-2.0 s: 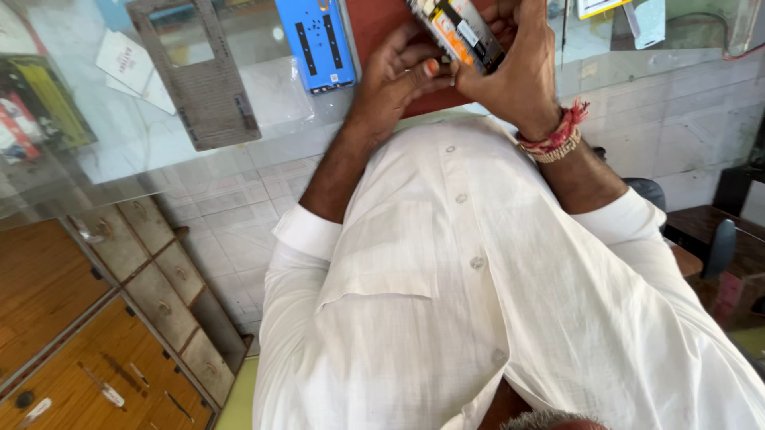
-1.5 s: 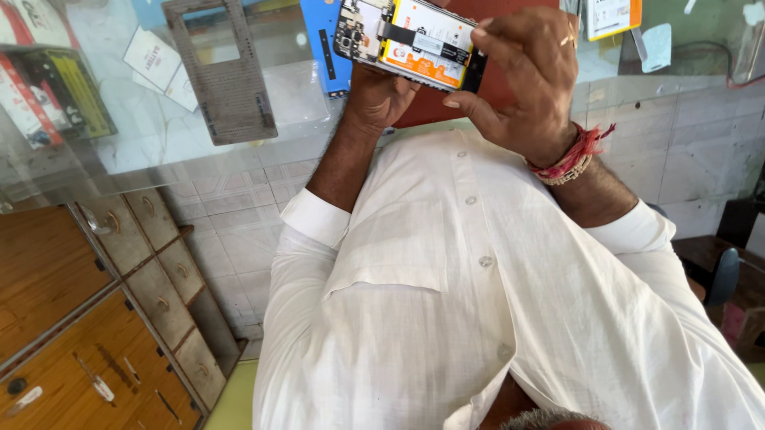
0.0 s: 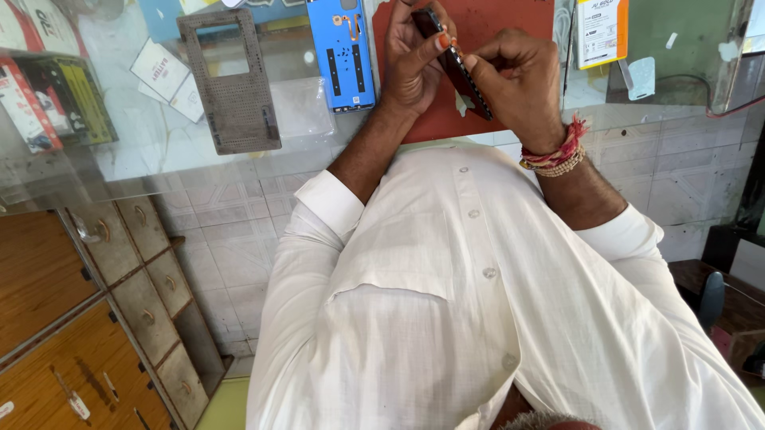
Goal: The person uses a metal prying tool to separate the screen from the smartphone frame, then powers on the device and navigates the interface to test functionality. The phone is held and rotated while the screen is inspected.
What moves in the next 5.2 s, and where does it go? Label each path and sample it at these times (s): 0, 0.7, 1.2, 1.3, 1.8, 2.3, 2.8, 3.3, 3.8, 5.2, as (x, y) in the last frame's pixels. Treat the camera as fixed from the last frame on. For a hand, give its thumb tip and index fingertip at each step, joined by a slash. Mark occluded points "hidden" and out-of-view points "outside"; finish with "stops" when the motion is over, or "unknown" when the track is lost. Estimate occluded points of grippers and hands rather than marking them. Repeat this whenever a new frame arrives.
black POCO smartphone: (453, 62) (453, 64) (473, 59) (477, 57) (475, 50) (481, 48) stops
left hand: (447, 39)/outside (449, 42)/outside (478, 34)/outside (480, 33)/outside (472, 19)/outside (479, 7)/outside (482, 17)/outside (485, 19)/outside (484, 16)/outside (483, 13)/outside
right hand: (468, 59)/(471, 64) (466, 58)/(472, 65) (494, 54)/(498, 61) (495, 52)/(499, 62) (491, 41)/(497, 54) (497, 35)/(503, 45) (500, 40)/(506, 49) (501, 36)/(510, 46) stops

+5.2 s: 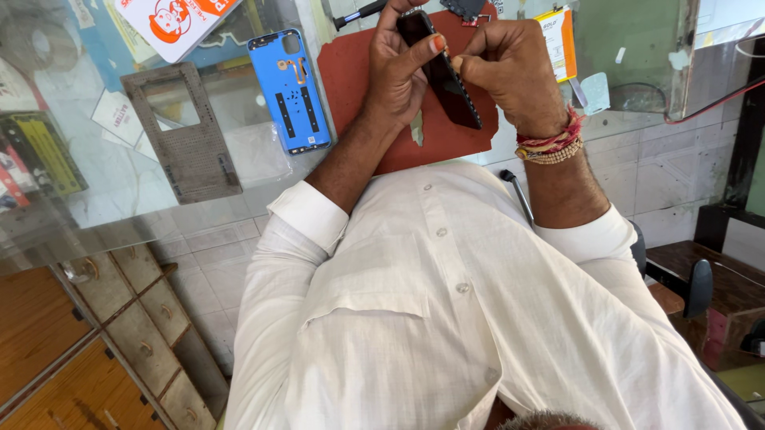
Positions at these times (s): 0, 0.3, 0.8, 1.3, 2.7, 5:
black POCO smartphone: (440, 70) (437, 70) (437, 75) (433, 75) (452, 55) hidden
left hand: (437, 42)/(421, 4) (435, 39)/(420, 8) (435, 40)/(423, 6) (434, 48)/(421, 16) (409, 34)/(440, 6) unknown
right hand: (455, 60)/(465, 71) (455, 60)/(463, 69) (458, 67)/(463, 66) (439, 123)/(455, 76) (498, 50)/(444, 44) (427, 106)/(433, 107)

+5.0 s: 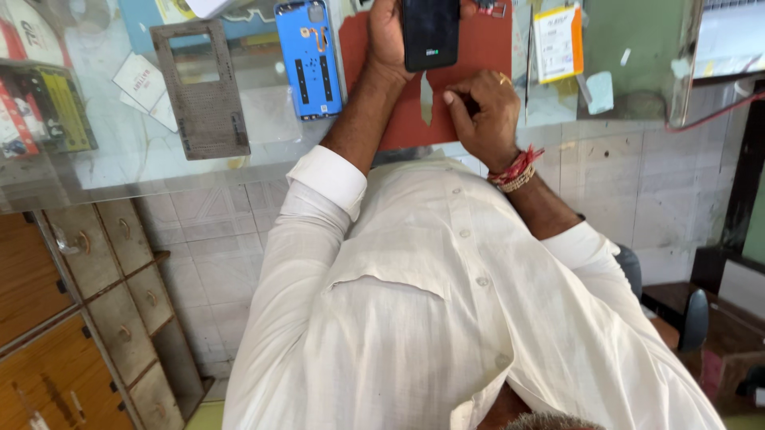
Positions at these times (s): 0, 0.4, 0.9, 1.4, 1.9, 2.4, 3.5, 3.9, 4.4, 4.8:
black POCO smartphone: hidden outside outside outside outside (434, 2) (433, 18) (428, 22) (432, 3) (429, 4)

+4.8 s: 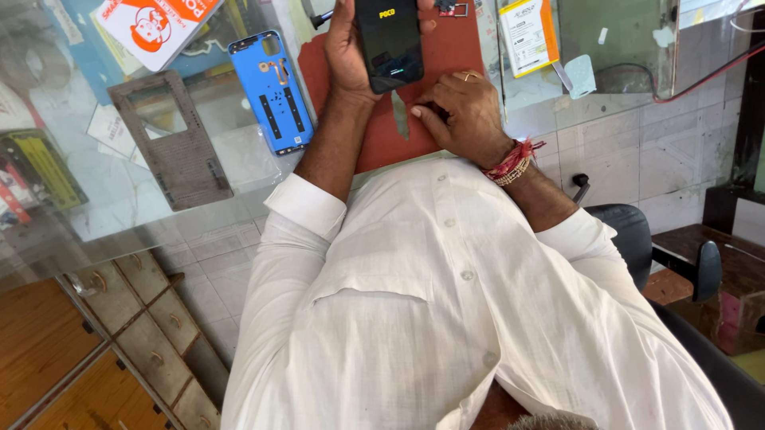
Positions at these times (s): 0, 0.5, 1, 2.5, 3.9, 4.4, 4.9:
black POCO smartphone: (387, 24) (385, 17) (389, 24) (388, 25) (387, 18) (383, 23) (398, 13)

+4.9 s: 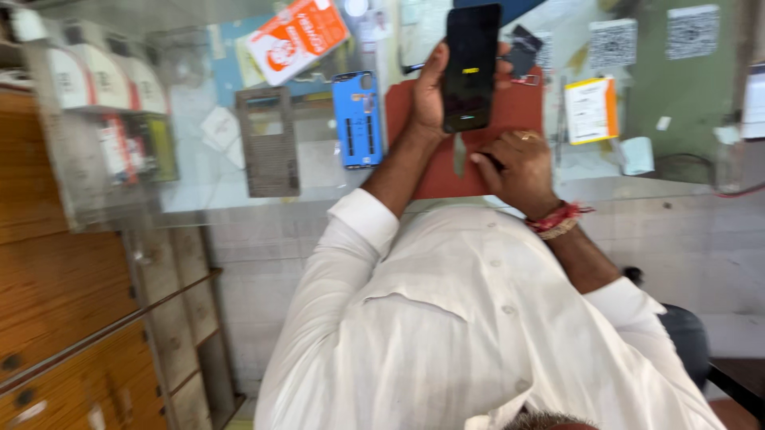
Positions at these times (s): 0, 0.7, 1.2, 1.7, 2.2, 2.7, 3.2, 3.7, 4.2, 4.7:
left hand: (435, 46)/(483, 34) (426, 50)/(473, 33) (424, 52)/(471, 38) (427, 54)/(475, 49) (430, 54)/(478, 51) (431, 52)/(482, 43) (433, 49)/(481, 37) (436, 50)/(483, 36) (438, 51)/(483, 38) (453, 44)/(492, 36)

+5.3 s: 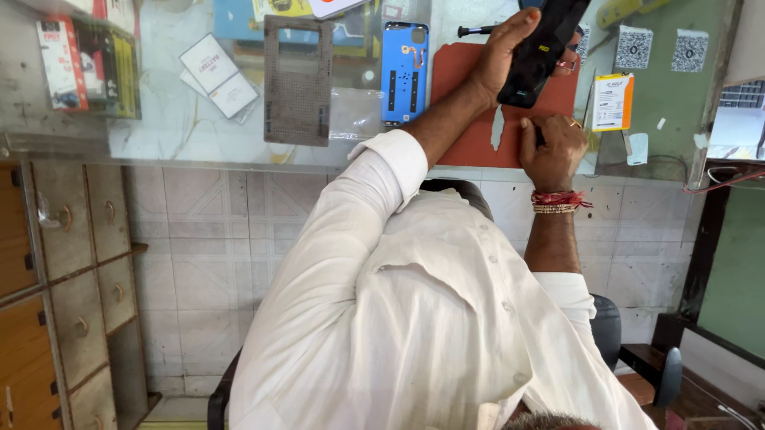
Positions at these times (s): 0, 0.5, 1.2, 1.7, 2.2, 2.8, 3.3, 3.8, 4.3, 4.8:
black POCO smartphone: (544, 49) (542, 49) (524, 76) (524, 75) (525, 75) (534, 62) (548, 49) (548, 50) (535, 62) (533, 64)
left hand: (532, 15)/(564, 17) (530, 15)/(563, 16) (517, 30)/(543, 52) unknown

